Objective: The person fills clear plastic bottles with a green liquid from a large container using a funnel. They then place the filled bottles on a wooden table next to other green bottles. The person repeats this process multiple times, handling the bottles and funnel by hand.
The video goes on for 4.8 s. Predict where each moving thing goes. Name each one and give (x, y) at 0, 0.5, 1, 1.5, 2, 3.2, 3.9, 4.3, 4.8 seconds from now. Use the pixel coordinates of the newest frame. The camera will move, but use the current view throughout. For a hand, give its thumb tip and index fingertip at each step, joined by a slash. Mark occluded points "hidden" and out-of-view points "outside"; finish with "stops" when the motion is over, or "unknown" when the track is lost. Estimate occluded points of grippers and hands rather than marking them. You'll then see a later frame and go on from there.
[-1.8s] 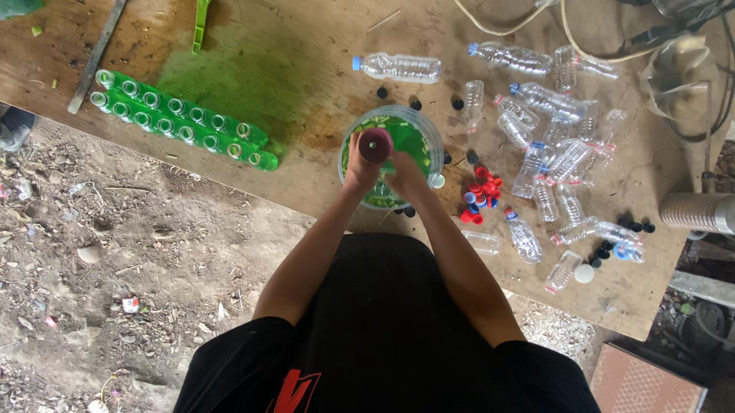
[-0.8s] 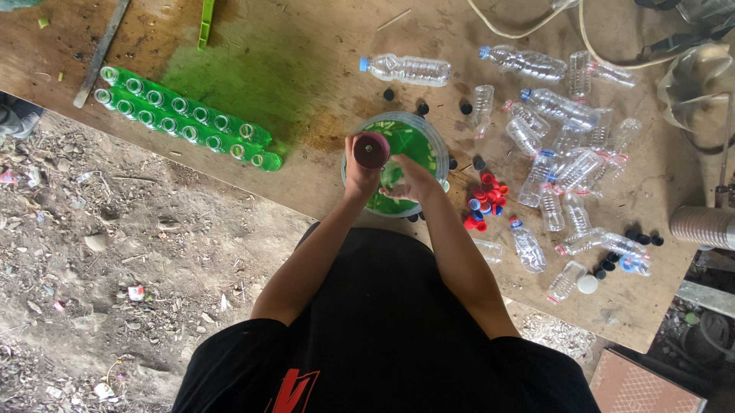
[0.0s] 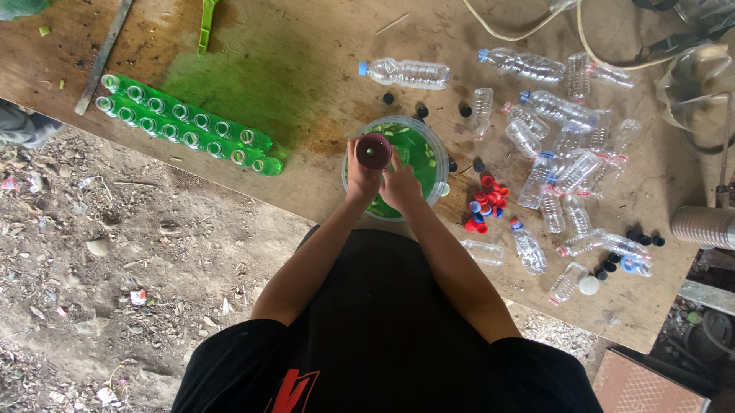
clear ribbed plastic bottle: (401, 156) hidden hidden hidden (403, 161) (401, 163) (395, 168) (403, 154) (426, 150)
right hand: (381, 188)/(379, 160) (390, 180)/(384, 168) (389, 178)/(388, 155) (387, 174)/(385, 155) (398, 167)/(406, 153) (394, 170)/(405, 154) (391, 178)/(398, 161) (401, 161)/(407, 144) (423, 157)/(436, 139)

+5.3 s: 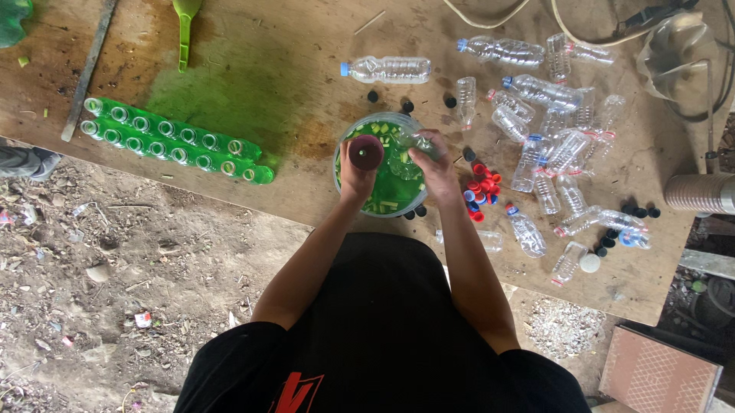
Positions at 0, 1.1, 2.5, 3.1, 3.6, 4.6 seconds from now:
maroon funnel: (365, 153) (370, 160) (372, 155) (372, 155) (373, 157) (375, 179)
clear ribbed plastic bottle: (412, 150) (408, 157) (415, 155) (415, 152) (414, 154) (407, 180)
left hand: (376, 159)/(371, 144) (381, 167)/(378, 148) (381, 163)/(380, 148) (380, 165)/(380, 147) (382, 165)/(381, 149) (378, 191)/(385, 170)
right hand: (410, 152)/(416, 138) (408, 163)/(411, 150) (414, 161)/(417, 151) (419, 157)/(420, 146) (417, 157)/(419, 146) (408, 182)/(406, 173)

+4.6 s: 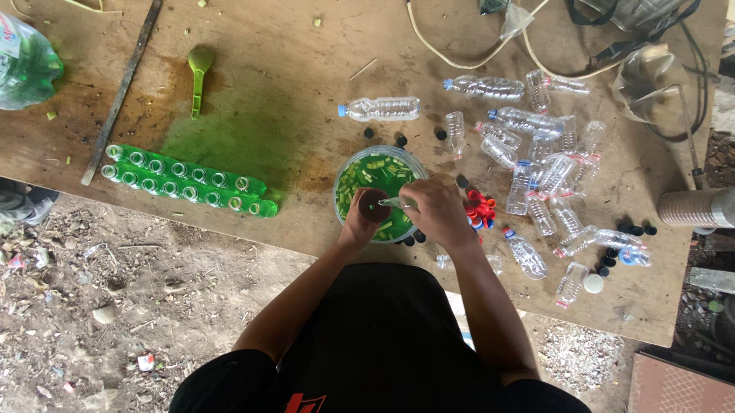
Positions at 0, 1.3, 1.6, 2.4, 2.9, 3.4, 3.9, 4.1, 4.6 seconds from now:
clear ribbed plastic bottle: (404, 203) (405, 206) (405, 204) (406, 204) (404, 203) (402, 204) (397, 205) (396, 204) (397, 181)
right hand: (405, 206)/(403, 197) (417, 209)/(413, 198) (417, 209)/(413, 195) (421, 206)/(414, 197) (418, 202)/(412, 195) (416, 202)/(409, 196) (407, 200)/(403, 198) (406, 202)/(402, 198) (395, 183)/(397, 173)

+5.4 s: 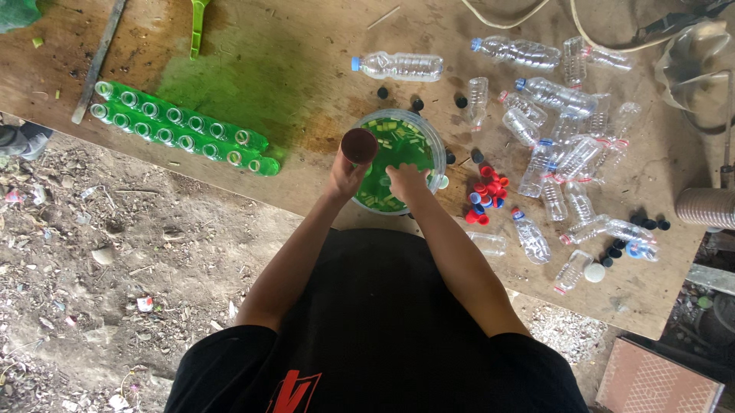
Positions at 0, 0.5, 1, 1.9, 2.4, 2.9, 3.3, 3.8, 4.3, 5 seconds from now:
maroon funnel: (358, 146) (366, 151) (373, 157) (376, 159) (377, 158) (377, 156) (378, 157) (377, 156) (387, 162) hidden
clear ribbed plastic bottle: (388, 180) (409, 158) (424, 146) (407, 154) (404, 158) (409, 156) (409, 159) (409, 157) (400, 143) (400, 143)
small clear bottle: hidden hidden hidden (367, 174) (367, 173) (368, 171) (369, 173) (367, 172) (371, 173) (381, 165)
left hand: (370, 159)/(365, 139) (376, 164)/(376, 149) (380, 168)/(378, 149) (382, 171)/(380, 148) (385, 170)/(382, 149) (385, 170)/(380, 148) (387, 170)/(381, 148) (384, 169)/(377, 147) (382, 172)/(375, 149) (391, 167)/(383, 156)
right hand: (395, 185)/(390, 174) (405, 152)/(411, 142) (423, 151)/(422, 144) (421, 152)/(418, 153) (421, 158)/(414, 155) (429, 154)/(421, 155) (424, 161)/(418, 156) (400, 162)/(419, 146) (394, 159)/(390, 157) (386, 181)/(388, 166)

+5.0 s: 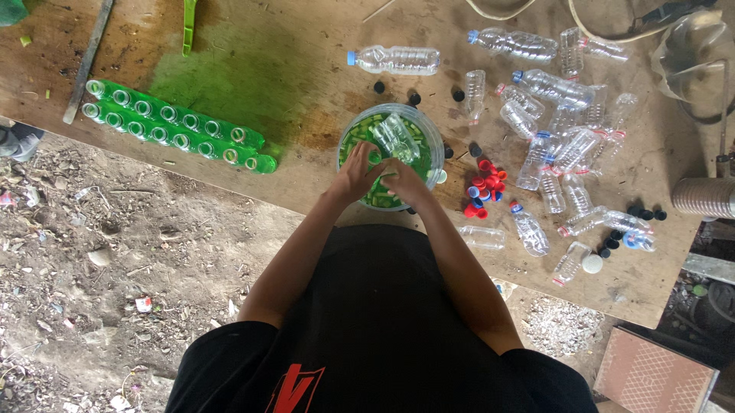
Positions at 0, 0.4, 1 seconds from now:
small clear bottle: (374, 159) (376, 162) (351, 158)
left hand: (385, 162)/(377, 151) (388, 170)/(381, 149) (350, 182)/(332, 148)
right hand: (380, 176)/(382, 161) (372, 179)/(385, 147) (354, 165)/(361, 135)

